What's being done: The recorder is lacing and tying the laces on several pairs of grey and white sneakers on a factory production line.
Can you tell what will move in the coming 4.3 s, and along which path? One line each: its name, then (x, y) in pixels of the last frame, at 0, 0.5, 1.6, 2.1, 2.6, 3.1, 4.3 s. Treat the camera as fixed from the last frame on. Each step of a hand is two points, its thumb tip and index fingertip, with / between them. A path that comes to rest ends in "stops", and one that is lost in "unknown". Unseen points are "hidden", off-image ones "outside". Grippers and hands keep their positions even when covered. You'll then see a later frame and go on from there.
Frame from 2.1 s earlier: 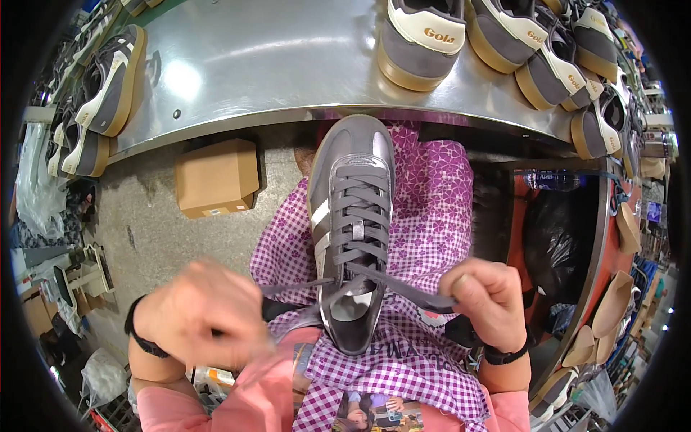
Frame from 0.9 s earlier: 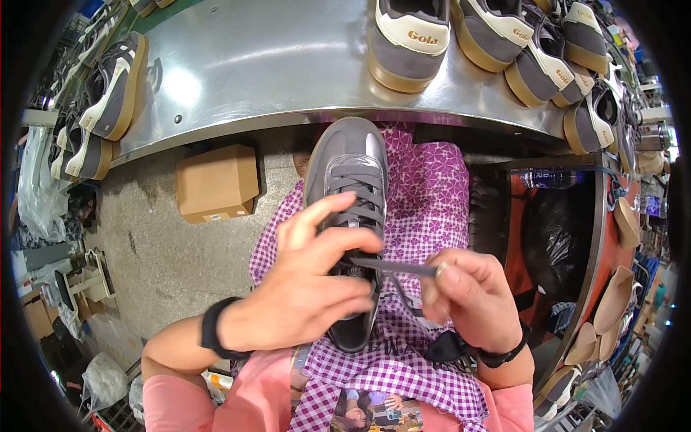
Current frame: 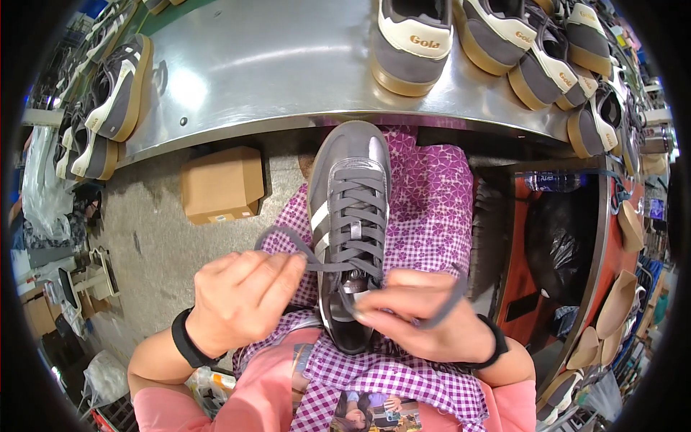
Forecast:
grey and white sneaker: (350, 230) (352, 228) (350, 233) (251, 66) (243, 51) stops
grey and white sneaker: (412, 39) (412, 39) (412, 39) (412, 39) (350, 170) (355, 229) (354, 234)
left hand: (286, 281)/(297, 257) (391, 376)/(388, 366) (327, 308)/(296, 205) (227, 75)/(217, 41) (339, 233)/(298, 125) (331, 292)/(320, 237) (333, 229)/(335, 206)
right hand: (374, 316)/(378, 311) (437, 378)/(470, 263) (368, 292)/(396, 225) (450, 27)/(468, 19) (386, 225)/(406, 142) (374, 294)/(397, 223) (364, 209)/(385, 206)

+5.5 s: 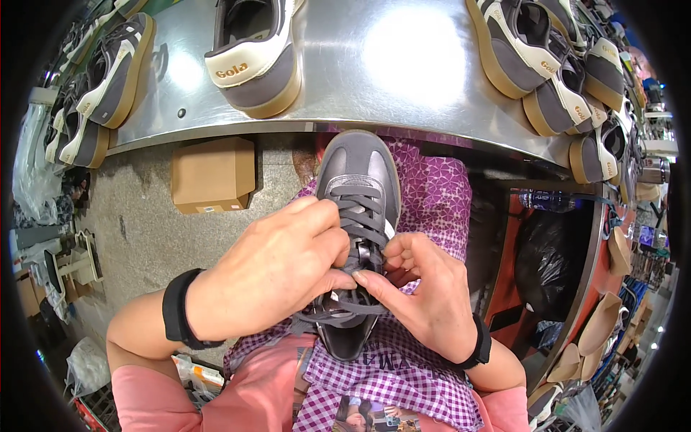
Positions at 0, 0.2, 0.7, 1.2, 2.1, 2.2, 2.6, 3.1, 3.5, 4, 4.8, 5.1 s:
left hand: (343, 290)/(336, 262) (335, 281)/(329, 260) (332, 320)/(345, 315) (340, 290)/(340, 254) (298, 355)/(284, 342) (284, 331)/(271, 318) (336, 312)/(338, 275) (297, 310)/(318, 279) (316, 307)/(320, 286) (322, 345)/(298, 338) (346, 341)/(335, 303) (331, 342)/(323, 315)
right hand: (361, 281)/(389, 256) (362, 276)/(389, 259) (376, 260)/(396, 260) (378, 270)/(382, 269) (400, 314)/(388, 313) (412, 287)/(396, 291) (377, 328)/(379, 307) (378, 339)/(380, 321) (454, 381)/(439, 368) (390, 343)/(398, 317) (420, 297)/(408, 307) (415, 300)/(415, 284)

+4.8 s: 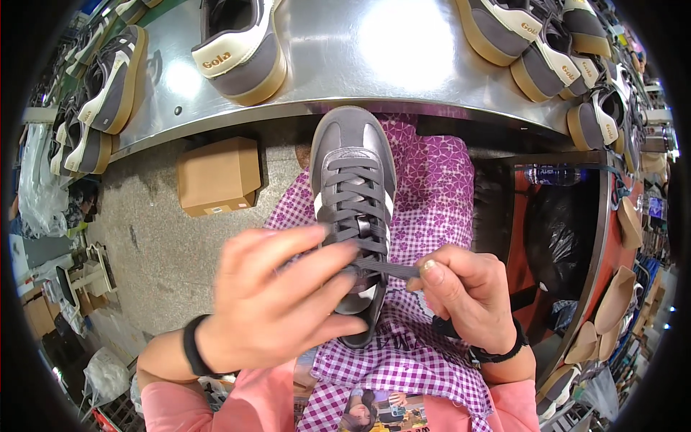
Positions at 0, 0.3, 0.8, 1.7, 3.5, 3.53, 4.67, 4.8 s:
grey and white sneaker: (241, 43) (241, 43) (241, 43) (241, 43) (245, 25) (259, 27) (277, 13) (277, 14)
grey and white sneaker: (353, 221) (357, 219) (355, 225) (347, 209) (387, 136) (388, 115) (327, 60) (327, 58)
left hand: (349, 317)/(336, 277) (331, 315)/(321, 285) (327, 307)/(313, 284) (336, 278)/(331, 233) (271, 91)/(285, 9) (271, 100)/(287, 15) (297, 128)/(324, 74) (292, 130)/(323, 72)
right hand: (422, 268)/(411, 280) (418, 272)/(417, 256) (400, 335)/(432, 327) (636, 338)/(629, 335) (409, 202)/(459, 130) (415, 172)/(461, 97) (559, 21)/(571, 29) (573, 16)/(579, 25)

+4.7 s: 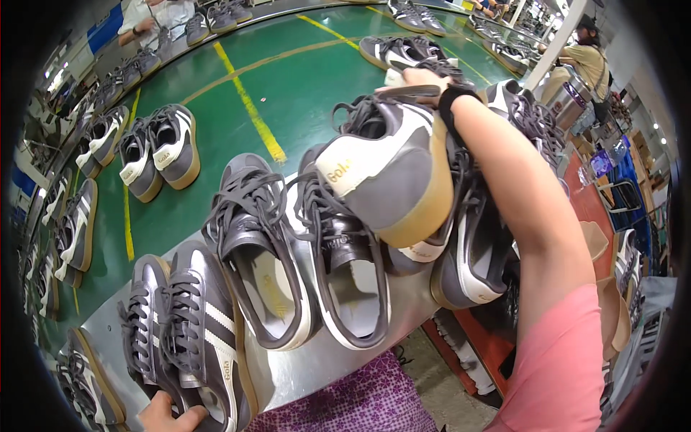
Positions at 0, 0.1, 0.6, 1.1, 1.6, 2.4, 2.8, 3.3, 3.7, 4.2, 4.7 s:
grey and white sneaker: (149, 329) (150, 328) (150, 329) (107, 236) (174, 147) (97, 147) (97, 147) (97, 147) hidden hidden hidden
grey and white sneaker: (207, 335) (206, 333) (208, 330) (173, 227) (211, 126) (118, 127) (118, 127) (118, 127) hidden hidden hidden
grey and white sneaker: (408, 84) (410, 75) (516, 179) (506, 167) stops
grey and white sneaker: hidden hidden hidden hidden hidden (147, 271) (160, 308) (160, 308) (160, 308) outside outside
grey and white sneaker: hidden hidden hidden hidden hidden (188, 288) (207, 315) (216, 310) (208, 316) (218, 341) (218, 341)
pair of grey and white sneakers: (158, 149) (158, 149) (158, 149) (158, 149) (158, 149) (158, 149) (96, 211) (99, 296) (105, 347) stops
left hand: outside/(203, 410) outside/(202, 410) outside/(196, 418) (169, 387)/(119, 350) (213, 135)/(192, 93) (213, 364)/(180, 323) (97, 248)/(78, 223) (104, 329)/(88, 314) (146, 353)/(134, 327) outside/(195, 416) outside
right hand: (384, 93)/(405, 82) (393, 71)/(408, 70) (520, 146)/(494, 110) (356, 411)/(353, 408) (288, 418)/(277, 405) (243, 379)/(237, 297) (253, 379)/(249, 292) (260, 354)/(252, 286) (246, 343)/(236, 282) outside outside

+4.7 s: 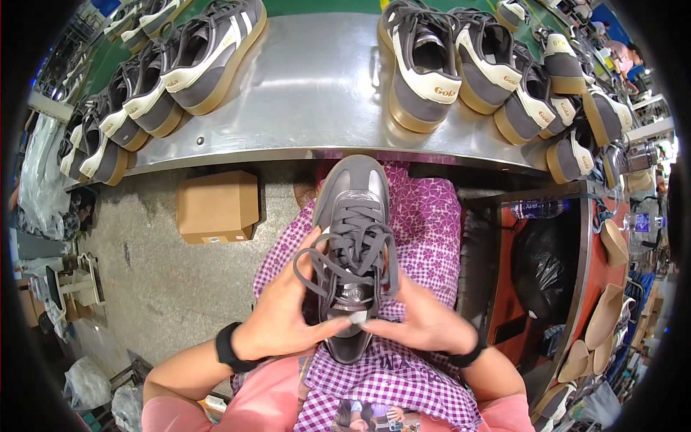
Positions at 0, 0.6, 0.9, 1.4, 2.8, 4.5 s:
left hand: (333, 318)/(311, 238) (339, 249)/(340, 225) (336, 249)/(339, 233) (331, 275)/(332, 254) (329, 324)/(314, 305) (92, 280)/(107, 291)
right hand: (374, 319)/(375, 263) (389, 243)/(387, 224) (381, 248)/(378, 228) (387, 261)/(387, 246) (396, 305)/(409, 296) (387, 322)/(403, 277)

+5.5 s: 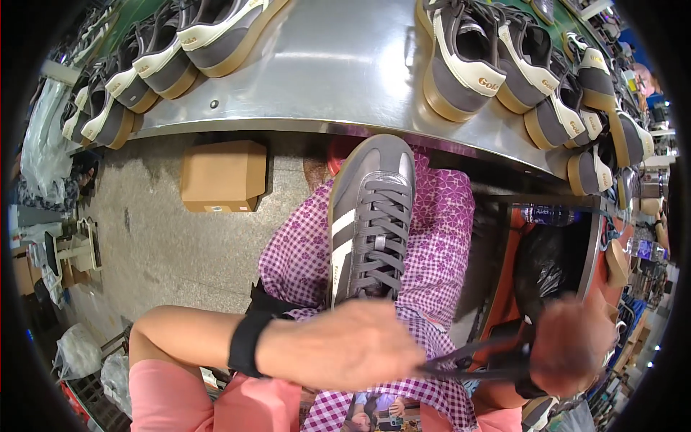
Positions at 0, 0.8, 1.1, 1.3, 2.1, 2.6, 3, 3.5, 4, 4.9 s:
grey and white sneaker: (370, 232) (362, 235) (363, 231) (362, 236) (309, 54) stops
grey and white sneaker: (461, 56) (461, 56) (461, 56) (461, 56) (446, 55) (366, 229) (367, 239) stops
left hand: (386, 381)/(405, 356) (336, 269)/(336, 248) (350, 327)/(346, 321) (336, 300)/(325, 274) (373, 84)/(375, 12) (337, 291)/(327, 207) (352, 287)/(321, 178) (363, 234)/(360, 215) (345, 250)/(336, 226) (334, 274)/(317, 259)
right hand: (552, 360)/(558, 365) (397, 316)/(415, 314) (396, 298)/(411, 267) (374, 299)/(403, 239) (471, 55)/(487, 38) (375, 290)/(414, 230) (395, 275)/(420, 216) (399, 211)/(409, 204) (382, 241)/(404, 231) (396, 263)/(407, 259)

